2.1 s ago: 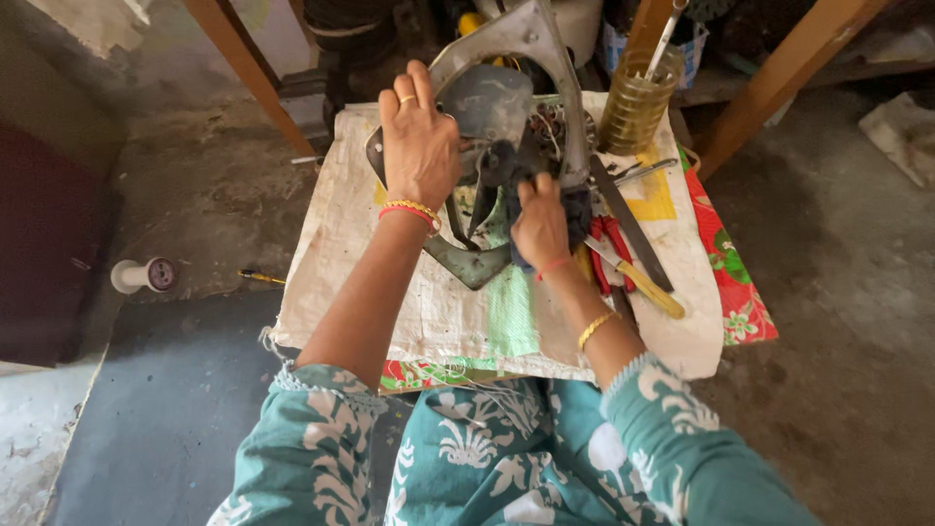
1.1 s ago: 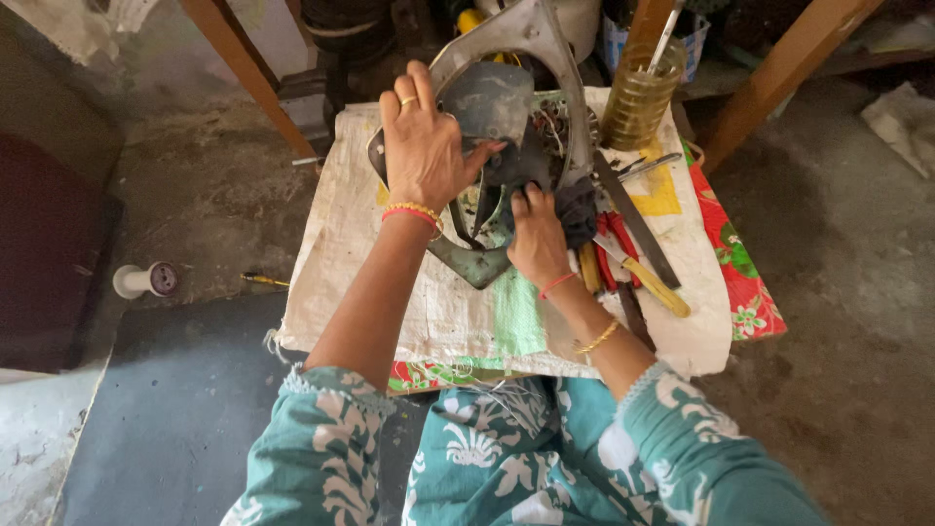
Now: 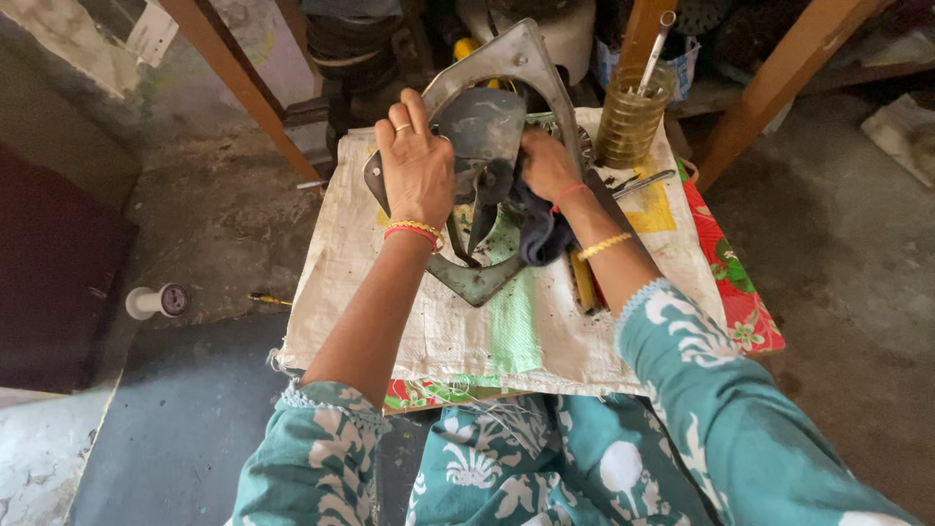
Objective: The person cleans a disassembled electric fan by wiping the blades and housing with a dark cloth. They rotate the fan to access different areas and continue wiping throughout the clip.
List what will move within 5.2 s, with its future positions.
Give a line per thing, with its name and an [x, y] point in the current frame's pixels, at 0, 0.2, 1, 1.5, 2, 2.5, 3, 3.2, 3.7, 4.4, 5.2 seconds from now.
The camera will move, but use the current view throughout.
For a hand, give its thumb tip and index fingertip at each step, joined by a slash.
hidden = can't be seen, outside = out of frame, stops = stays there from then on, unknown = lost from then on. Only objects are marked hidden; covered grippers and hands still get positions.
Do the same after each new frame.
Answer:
dark cloth: [541, 231] [537, 241] [540, 248] [539, 237] [563, 217] [542, 230] [531, 230] [530, 230] [532, 225] stops
right hand: [521, 159]/[506, 144] [525, 184]/[508, 154] [522, 196]/[522, 177] [515, 167]/[502, 152] [512, 197]/[503, 182] [501, 233]/[502, 226] [484, 254]/[481, 224] [487, 247]/[483, 218] [493, 242]/[493, 213] [490, 234]/[486, 204] [492, 229]/[492, 208]

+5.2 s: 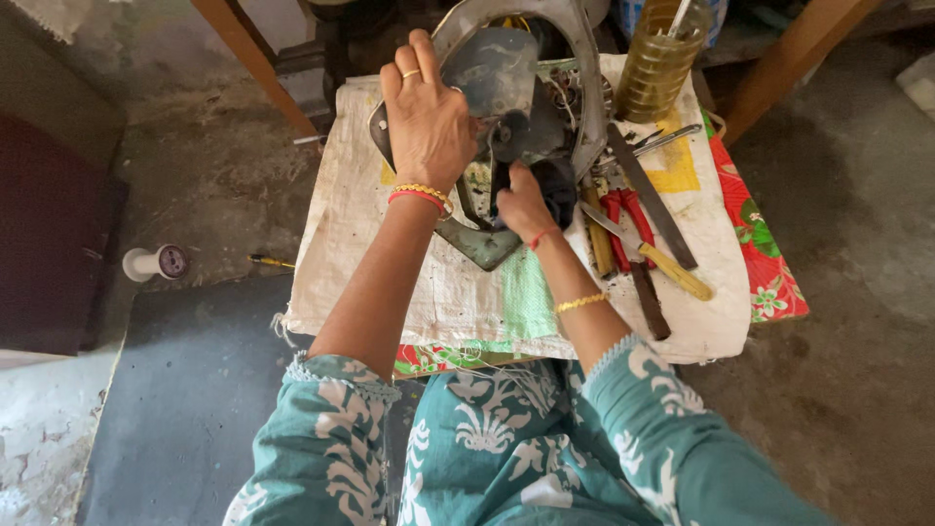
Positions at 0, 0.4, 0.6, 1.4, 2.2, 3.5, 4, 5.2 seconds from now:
dark cloth: [554, 187] [538, 183] [551, 192] [563, 185] [573, 173] [572, 173] [568, 177] [538, 169]
left hand: [459, 121]/[435, 104] [453, 116]/[432, 101] [455, 134]/[438, 137] [468, 144]/[452, 137] [467, 157]/[457, 154] stops
right hand: [505, 191]/[504, 168] [520, 217]/[504, 191] [578, 187]/[572, 152] [521, 208]/[528, 194] [519, 173]/[518, 150] [529, 156]/[518, 131] [525, 187]/[524, 176] [562, 145]/[564, 140]

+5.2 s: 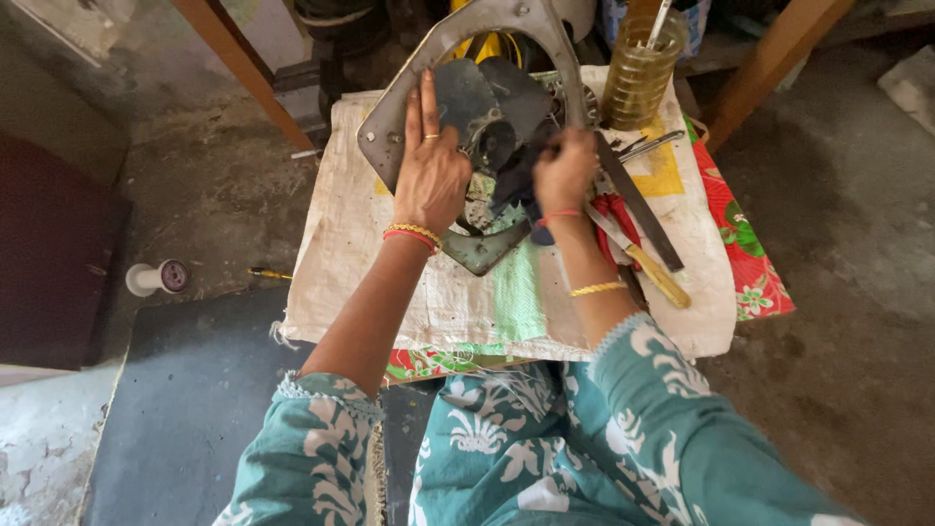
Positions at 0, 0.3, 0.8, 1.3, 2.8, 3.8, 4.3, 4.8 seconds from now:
dark cloth: [523, 178] [558, 181] [561, 175] [564, 174] [532, 223] [564, 192] stops
left hand: [449, 169]/[442, 166] [447, 170]/[441, 163] [448, 167]/[441, 165] [449, 167]/[444, 163] [475, 204]/[456, 200] [461, 177]/[458, 177] stops
right hand: [546, 155]/[548, 150] [511, 181]/[511, 172] [519, 173]/[512, 158] [522, 178]/[511, 157] [527, 200]/[528, 186] [513, 190]/[508, 157] [508, 177]/[506, 146] [517, 194]/[508, 168]

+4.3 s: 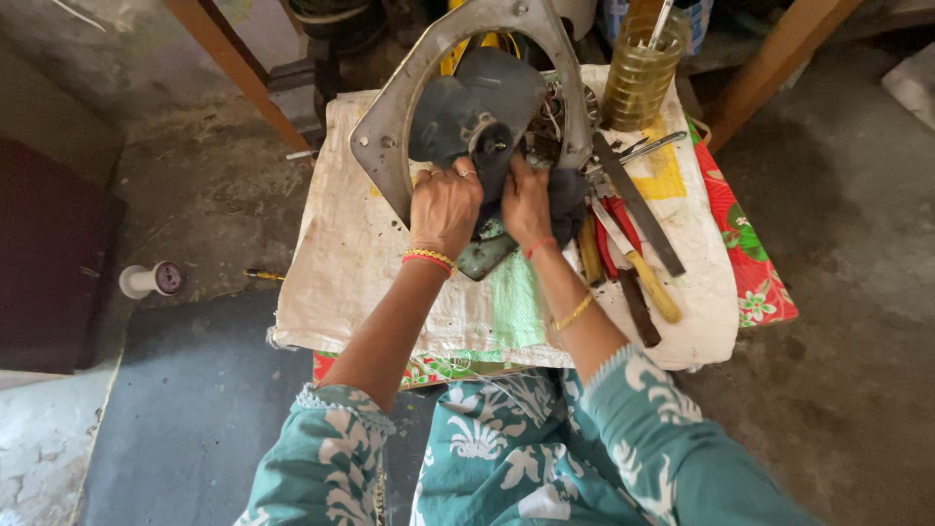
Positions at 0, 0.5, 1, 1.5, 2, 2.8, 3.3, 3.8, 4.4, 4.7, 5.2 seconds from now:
dark cloth: [561, 196] [563, 198] [542, 224] [518, 204] [527, 220] [511, 206] [535, 219] [537, 223] [539, 234] [534, 236] [562, 190]
right hand: [511, 179]/[508, 148] [520, 196]/[511, 169] [537, 149]/[530, 137] [529, 192]/[520, 167] [531, 179]/[519, 152] [531, 182]/[519, 149] [536, 150]/[530, 143] [537, 139]/[529, 115] [517, 174]/[517, 144] [519, 194]/[523, 172] [524, 222]/[528, 193]

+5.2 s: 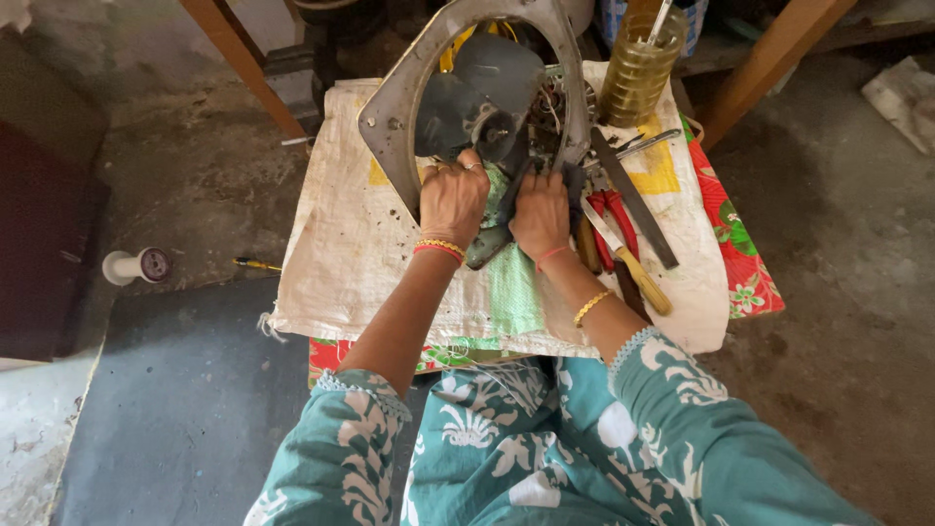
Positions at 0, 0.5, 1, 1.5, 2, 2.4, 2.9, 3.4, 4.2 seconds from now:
dark cloth: [564, 181] [520, 191] stops
left hand: [467, 176]/[463, 172] [473, 189]/[464, 176] [475, 195]/[462, 168] [476, 193]/[469, 181] [477, 193]/[470, 178] [473, 136]/[469, 107] [471, 143]/[478, 102] [478, 151]/[479, 114] [477, 147]/[477, 128]

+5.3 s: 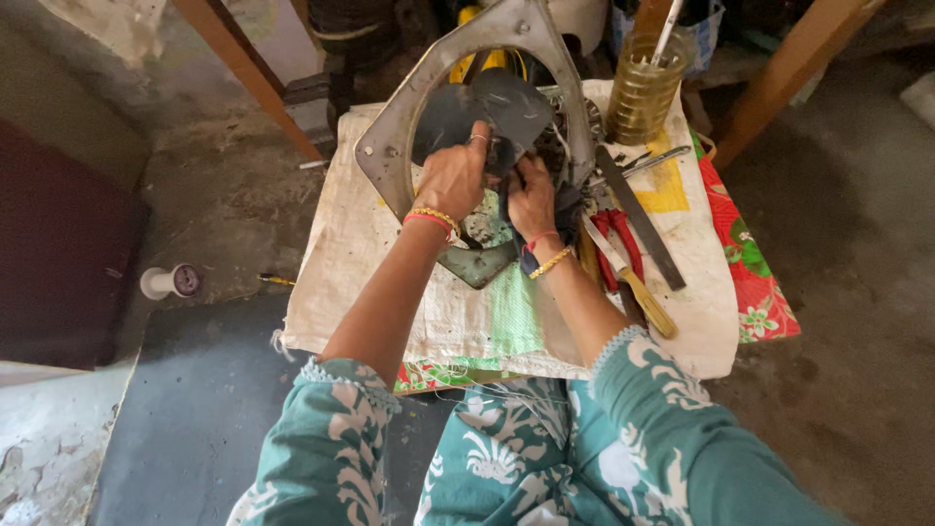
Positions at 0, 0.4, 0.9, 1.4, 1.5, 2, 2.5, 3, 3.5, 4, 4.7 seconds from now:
dark cloth: [538, 241] [494, 215] [488, 216] [526, 242] [525, 237] [529, 234] [528, 252] [530, 263] [525, 242] [542, 226] [534, 254]
left hand: [487, 172]/[474, 126] [484, 163]/[467, 130] [478, 165]/[470, 131] [473, 170]/[468, 134] [472, 162]/[467, 136] [476, 166]/[470, 130] [480, 173]/[474, 135] [475, 170]/[466, 128] [479, 129]/[472, 89] [485, 125]/[484, 61] [470, 109]/[461, 72]
right hand: [512, 173]/[507, 159] [508, 185]/[511, 169] [504, 198]/[503, 192] [520, 171]/[511, 156] [524, 191]/[517, 174] [521, 156]/[510, 119] [516, 194]/[518, 180] [520, 212]/[524, 204] [534, 195]/[538, 189] [559, 167]/[564, 157] [509, 176]/[512, 153]

